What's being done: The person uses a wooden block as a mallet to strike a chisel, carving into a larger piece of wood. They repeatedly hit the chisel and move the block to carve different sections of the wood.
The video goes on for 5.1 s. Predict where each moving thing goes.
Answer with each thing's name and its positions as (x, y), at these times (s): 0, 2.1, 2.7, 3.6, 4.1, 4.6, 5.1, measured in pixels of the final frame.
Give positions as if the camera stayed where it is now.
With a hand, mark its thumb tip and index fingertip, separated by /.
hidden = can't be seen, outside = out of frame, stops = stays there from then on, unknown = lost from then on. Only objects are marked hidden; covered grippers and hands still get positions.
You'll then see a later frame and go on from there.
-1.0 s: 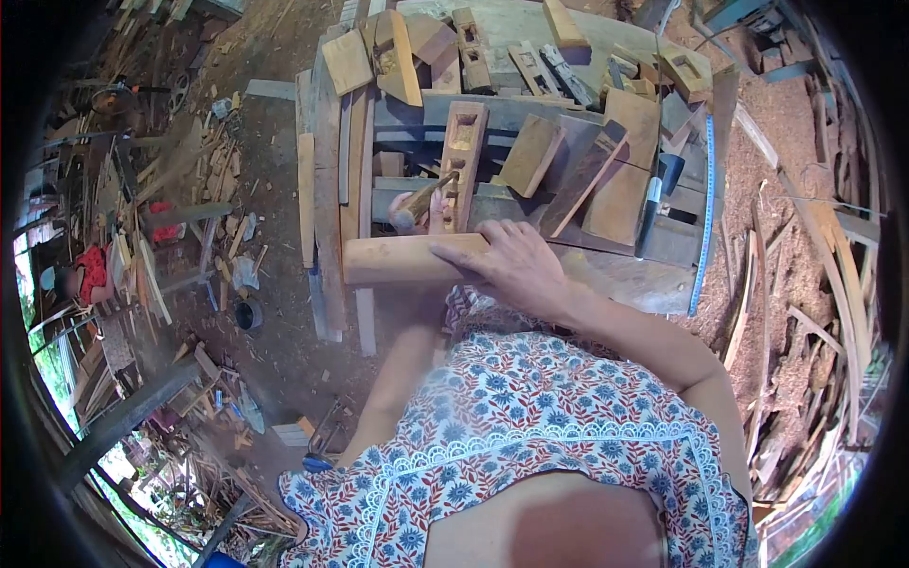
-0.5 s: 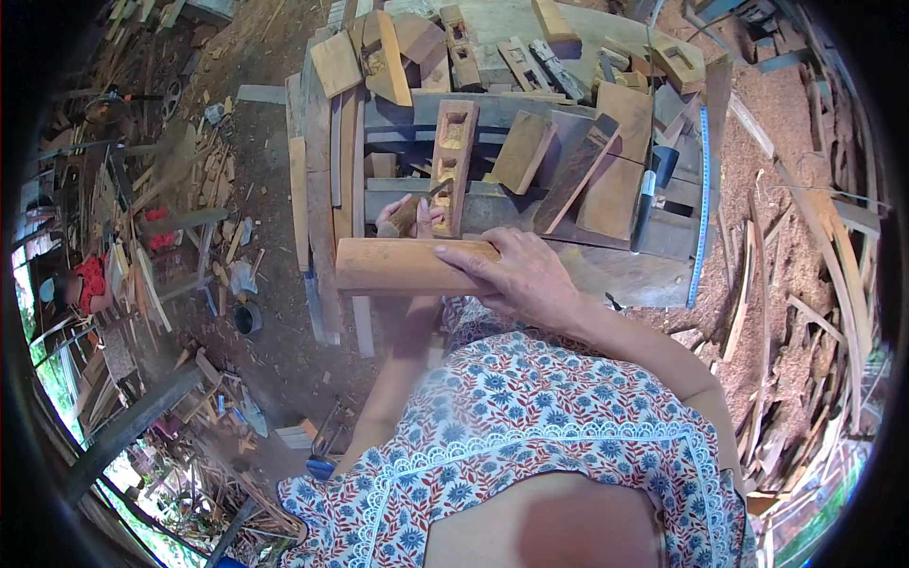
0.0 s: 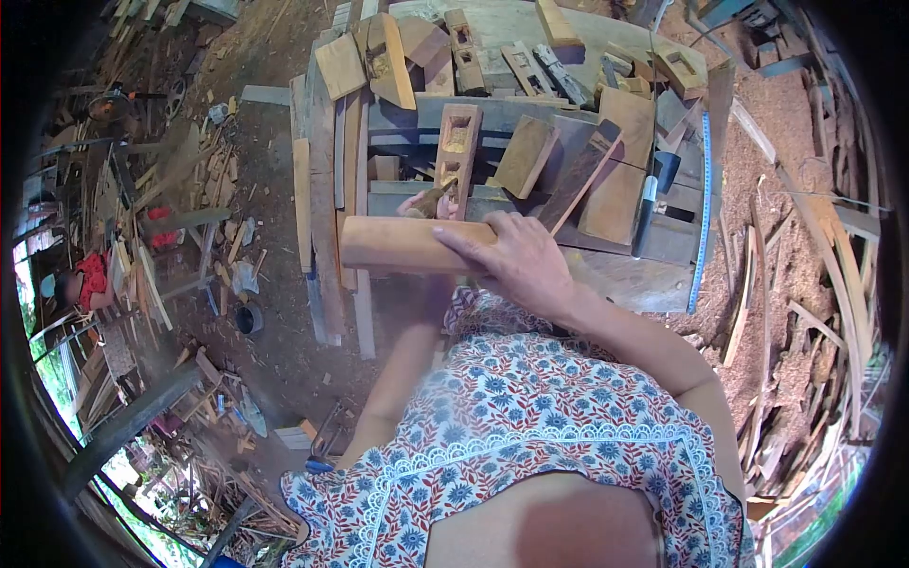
long wooden mallet block: (420, 246) (480, 223) (596, 159) (522, 182) (646, 179) (622, 183) (623, 167)
wooden-handled chisel: (425, 204) hidden (460, 227) (488, 222) (375, 213) (409, 224) (426, 215)
left hand: (449, 220)/(432, 205) (490, 247)/(482, 228) (476, 215)/(458, 198) (495, 230)/(485, 205) (400, 192)/(392, 190) (428, 205)/(421, 205) (442, 201)/(432, 201)
right hand: (475, 276)/(433, 237) (527, 263)/(497, 227) (595, 219)/(624, 170) (545, 251)/(542, 200) (623, 228)/(657, 191) (606, 234)/(638, 193) (606, 233)/(638, 183)

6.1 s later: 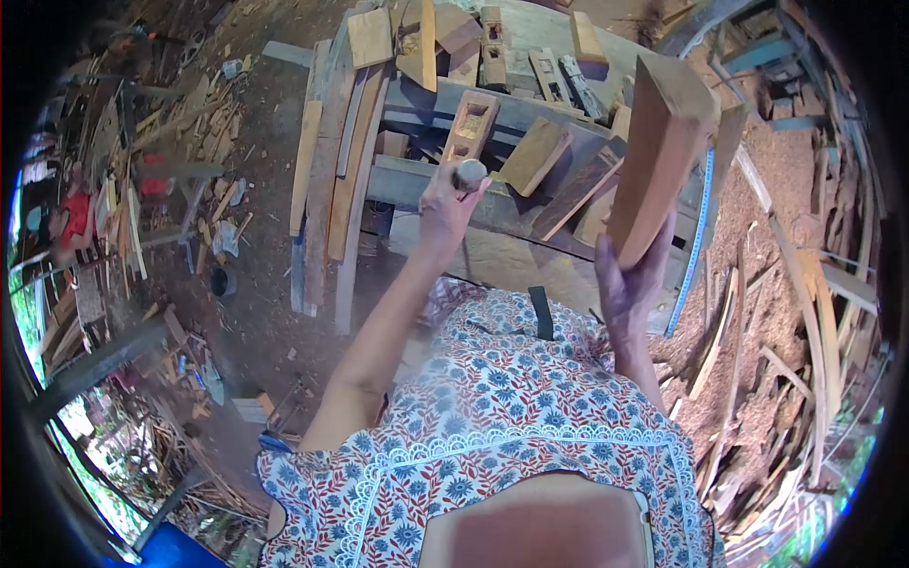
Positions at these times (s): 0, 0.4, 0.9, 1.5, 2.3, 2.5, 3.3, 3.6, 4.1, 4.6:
long wooden mallet block: (656, 156) (588, 160) (627, 160) (632, 199) (539, 244) (502, 224) (614, 267) (586, 290) (584, 246) (468, 212)
wooden-handled chisel: (464, 180) (482, 180) (505, 203) (416, 183) (471, 196) (467, 193) (404, 169) (418, 180) (433, 192) (411, 184)
left hand: (482, 183)/(465, 175) (496, 193)/(478, 168) (509, 217)/(503, 193) (431, 190)/(421, 177) (473, 212)/(476, 183) (479, 219)/(486, 188) (416, 188)/(412, 165) (423, 191)/(428, 172) (432, 205)/(443, 182) (439, 207)/(450, 181)
right hand: (591, 237)/(647, 187) (545, 239)/(586, 186) (598, 219)/(639, 181) (596, 256)/(641, 219) (492, 293)/(547, 258) (497, 289)/(541, 254) (547, 305)/(607, 291) (519, 322)/(585, 311) (503, 299)/(569, 274) (468, 268)/(482, 217)

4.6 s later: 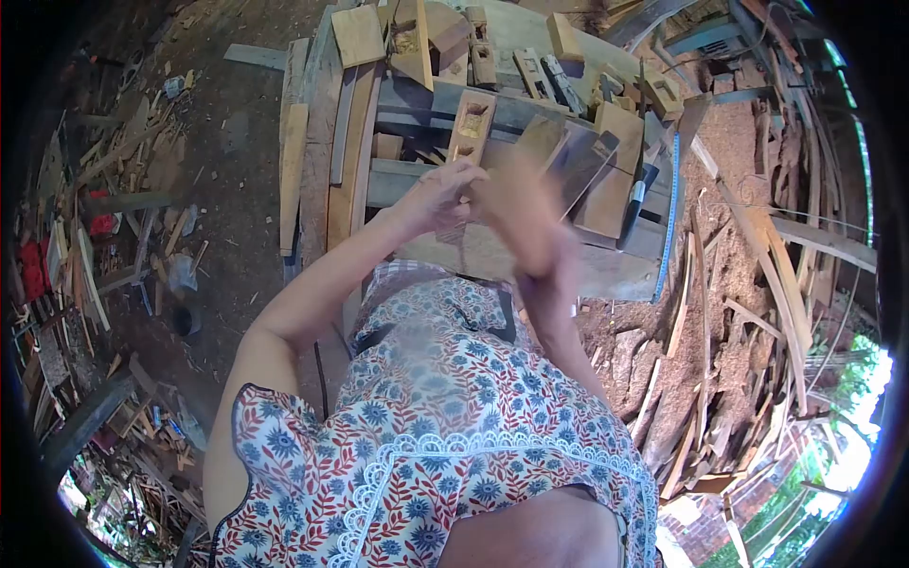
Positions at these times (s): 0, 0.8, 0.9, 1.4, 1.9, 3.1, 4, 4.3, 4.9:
long wooden mallet block: (521, 210) (595, 212) (591, 206) (592, 204) (584, 175) (455, 149) (560, 148) (552, 153) (472, 150)
wooden-handled chisel: (446, 186) (407, 176) (404, 175) (418, 173) (433, 170) hidden (434, 199) (443, 202) (434, 181)
left hand: (472, 207)/(485, 181) (431, 182)/(424, 168) (426, 189)/(419, 169) (435, 180)/(422, 168) (457, 179)/(434, 161) (463, 198)/(457, 170) (443, 210)/(439, 184) (449, 214)/(448, 184) (459, 188)/(459, 163)
right hand: (519, 264)/(545, 214) (563, 260)/(602, 227) (561, 255)/(601, 220) (562, 254)/(598, 219) (559, 235)/(598, 186) (506, 238)/(510, 160) (550, 229)/(587, 163) (545, 235)/(579, 167) (535, 206)/(499, 137)

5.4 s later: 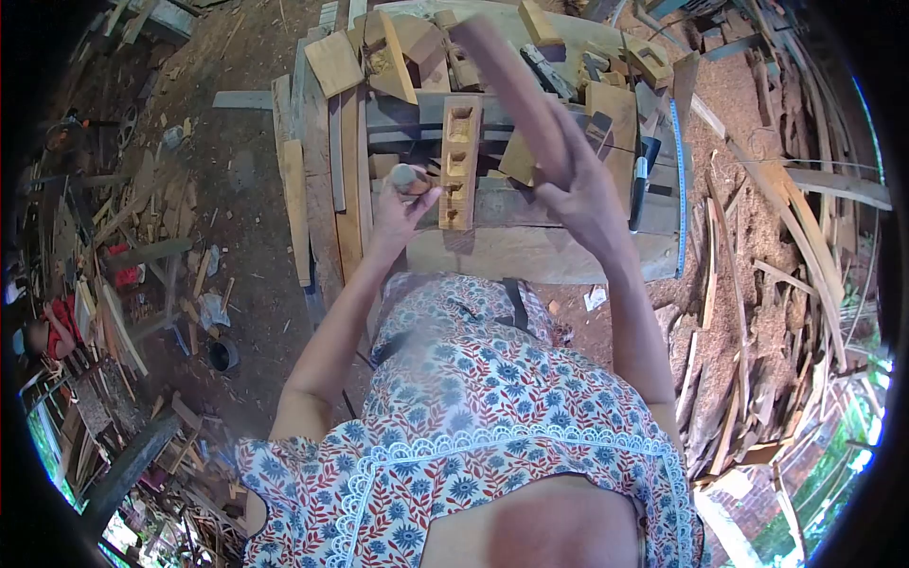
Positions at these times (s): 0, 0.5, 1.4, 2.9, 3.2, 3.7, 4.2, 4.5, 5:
long wooden mallet block: (514, 97) (547, 151) (593, 177) (548, 117) (505, 97) (598, 103) (576, 133) (574, 131) (561, 119)
wooden-handled chisel: (418, 182) (393, 163) (440, 163) (462, 167) (464, 167) (435, 152) (445, 163) (450, 165) (457, 167)
left hand: (434, 193)/(425, 174) (410, 170)/(406, 160) (450, 176)/(446, 153) (464, 183)/(464, 156) (467, 182)/(465, 160) (451, 162)/(445, 143) (459, 172)/(456, 155) (460, 177)/(459, 159) (468, 176)/(465, 155)
right hand: (535, 192)/(537, 107) (550, 232)/(568, 159) (581, 248)/(612, 185) (562, 215)/(592, 129) (533, 199)/(549, 107) (578, 195)/(616, 122) (567, 212)/(601, 140) (565, 217)/(596, 141) (556, 212)/(590, 129)

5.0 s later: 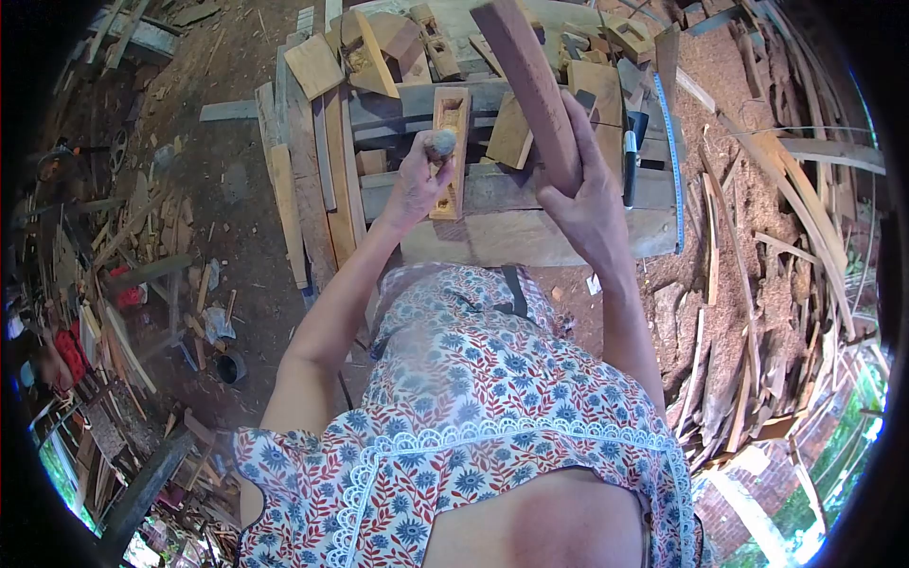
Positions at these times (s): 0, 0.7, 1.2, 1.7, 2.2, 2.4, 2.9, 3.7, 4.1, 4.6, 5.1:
long wooden mallet block: (534, 89) (457, 100) (552, 60) (545, 99) (468, 136) (480, 95) (567, 153) (593, 174) (612, 166) (513, 194) (543, 169)
wooden-handled chisel: (440, 153) (448, 143) (421, 138) (434, 140) (448, 145) (454, 147) (406, 124) (448, 175) (458, 199) (482, 204) (502, 209)
left hand: (452, 161)/(447, 141) (459, 152)/(453, 130) (439, 142)/(430, 128) (451, 144)/(442, 129) (466, 151)/(455, 133) (469, 158)/(458, 139) (424, 133)/(414, 121) (464, 183)/(449, 155) (474, 205)/(458, 177) (502, 197)/(481, 183) (516, 206)/(508, 196)
right hand: (539, 184)/(565, 97) (506, 178)/(489, 101) (536, 148)/(569, 75) (542, 173)/(575, 101) (507, 205)/(504, 126) (501, 195)/(509, 106) (555, 219)/(588, 155) (560, 242)/(610, 182) (575, 247)/(623, 173) (556, 243)/(558, 174) (553, 227)/(558, 163)

